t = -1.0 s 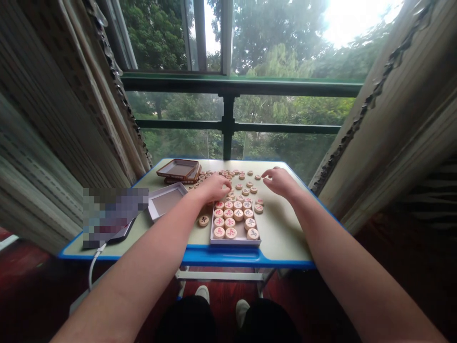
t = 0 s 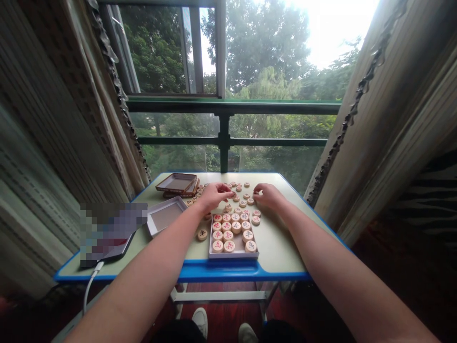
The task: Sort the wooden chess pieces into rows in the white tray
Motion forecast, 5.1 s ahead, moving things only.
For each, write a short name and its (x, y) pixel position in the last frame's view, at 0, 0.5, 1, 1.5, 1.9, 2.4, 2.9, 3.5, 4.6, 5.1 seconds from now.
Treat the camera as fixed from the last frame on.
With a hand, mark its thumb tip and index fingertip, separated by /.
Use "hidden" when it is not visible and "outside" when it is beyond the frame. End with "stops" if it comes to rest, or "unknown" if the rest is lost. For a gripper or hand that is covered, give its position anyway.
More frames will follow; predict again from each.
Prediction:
round wooden chess piece: (256, 194) (237, 196) (236, 192) (238, 220) (237, 234) stops
round wooden chess piece: (233, 194) (232, 195) (232, 190) (230, 190) (230, 190) (231, 190) (231, 190) (232, 192) (237, 198) (238, 202)
right hand: (254, 194)/(253, 192) (237, 198)/(233, 195) (238, 196)/(234, 192) (241, 225)/(235, 219) (244, 237)/(233, 235) (243, 236)/(233, 235) (236, 235)/(232, 232) (240, 233)/(236, 237) (239, 206)/(239, 205) (240, 209)/(238, 202)

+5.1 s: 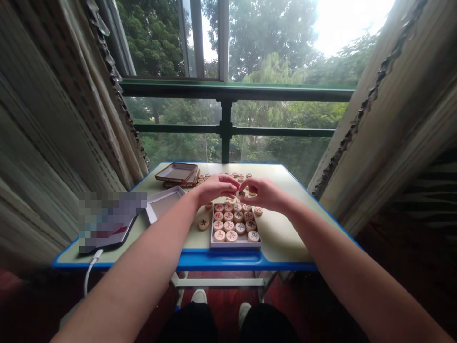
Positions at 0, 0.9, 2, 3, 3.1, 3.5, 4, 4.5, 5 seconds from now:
round wooden chess piece: (241, 193) (241, 224) stops
round wooden chess piece: hidden hidden hidden hidden hidden hidden (249, 190) (242, 182) (241, 183)
left hand: (238, 189)/(240, 186) (234, 183)/(237, 182) (232, 184)/(237, 182) (225, 191)/(230, 190) (224, 189)/(231, 188) (221, 192)/(232, 188) (217, 189)/(229, 186) (240, 184)/(240, 186) (240, 182)/(239, 185)
right hand: (243, 200)/(241, 193) (246, 231)/(242, 223) (243, 227)/(238, 224) (254, 188)/(250, 185) (255, 186)/(250, 183) (249, 189)/(247, 188) (248, 191)/(246, 189) (243, 184)/(241, 181) (244, 185)/(241, 180)

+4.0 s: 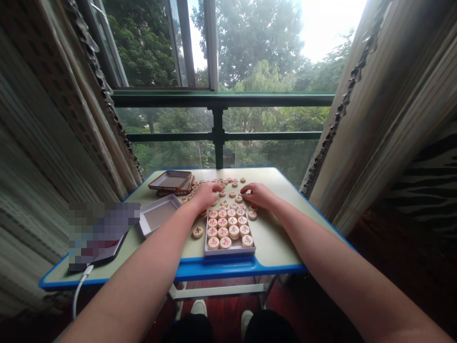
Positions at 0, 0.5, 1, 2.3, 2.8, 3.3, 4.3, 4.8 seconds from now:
round wooden chess piece: (243, 194) (235, 187) (234, 187) (234, 190) (236, 238) (237, 240) stops
left hand: (211, 195)/(223, 191) (233, 189)/(233, 190) (233, 187)/(232, 190) (234, 194)/(233, 191) (225, 191)/(229, 187) stops
right hand: (242, 195)/(240, 193) (236, 189)/(234, 186) (237, 190)/(234, 185) (232, 193)/(231, 189) (239, 247)/(234, 238) (241, 247)/(235, 239) (240, 242)/(233, 245) (239, 240)/(233, 242)

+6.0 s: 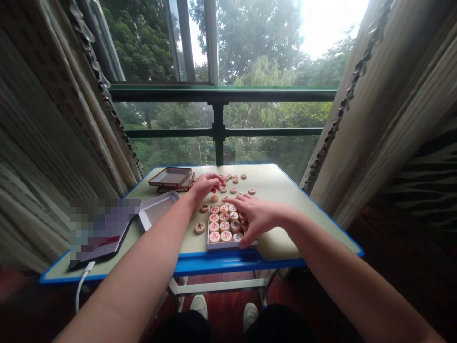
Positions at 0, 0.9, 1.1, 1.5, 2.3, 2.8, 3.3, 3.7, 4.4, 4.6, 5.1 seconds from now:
white tray of chess pieces: (232, 228) (230, 217) stops
round wooden chess piece: hidden (252, 191) (251, 192) (239, 181) (234, 183) (235, 186) (236, 205) (237, 221) stops
left hand: (221, 184)/(224, 182) (221, 190)/(225, 189) (222, 193)/(228, 191) (232, 184)/(232, 185) (234, 185)/(234, 184) (235, 187)/(233, 185) (228, 176)/(226, 179) (229, 178)/(227, 180) (228, 178)/(227, 181) (228, 178)/(227, 181) (219, 179)/(220, 177)
right hand: (243, 249)/(223, 199) (251, 189)/(249, 189) (250, 190)/(250, 190) (239, 184)/(237, 178) (235, 188)/(234, 181) (235, 190)/(233, 186) (239, 212)/(234, 207) (240, 231)/(235, 222) (241, 227)/(234, 224) (241, 227)/(235, 224) (246, 230)/(230, 190)

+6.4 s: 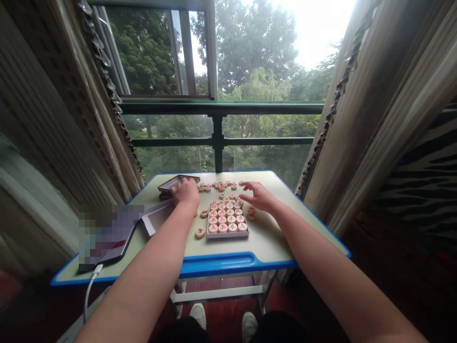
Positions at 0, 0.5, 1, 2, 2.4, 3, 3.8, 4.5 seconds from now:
printed box lid: (178, 185) (228, 177) (229, 200) (228, 215) (227, 219) (228, 212) (224, 211) (223, 208)
left hand: (191, 184)/(194, 184) (212, 179)/(213, 171) (218, 182)/(218, 184) (214, 197)/(212, 201) (216, 200)/(213, 203) (215, 197)/(213, 203) (205, 216)/(213, 207) (209, 208)/(218, 196)
right hand: (239, 195)/(239, 185) (243, 178)/(247, 166) (242, 198)/(238, 186) (239, 214)/(234, 200) (240, 217)/(234, 201) (242, 213)/(235, 198) (237, 217)/(241, 206) (235, 211)/(236, 203)

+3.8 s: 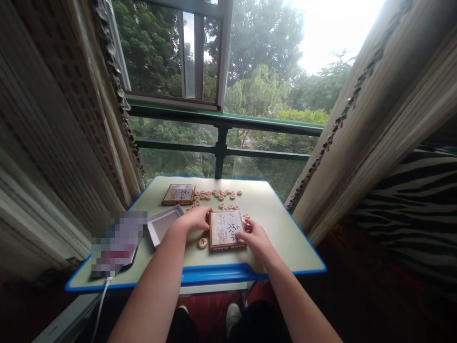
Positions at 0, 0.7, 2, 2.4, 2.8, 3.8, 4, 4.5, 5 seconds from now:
printed box lid: (227, 229) (228, 228) (262, 189) (265, 187) (266, 186) (263, 188) stops
left hand: (207, 228)/(213, 218) (212, 221)/(220, 209) (252, 188)/(250, 188) (254, 188)/(250, 189) (261, 195)/(256, 191) (200, 218)/(187, 207) (191, 221)/(188, 220) (187, 221)/(186, 226) (185, 224)/(184, 229)
right hand: (237, 232)/(239, 219) (236, 229)/(237, 219) (269, 189)/(267, 188) (269, 193)/(269, 192) (272, 196)/(270, 191) (226, 222)/(225, 205) (228, 218)/(226, 204) (205, 239)/(201, 230) (199, 224)/(197, 213)

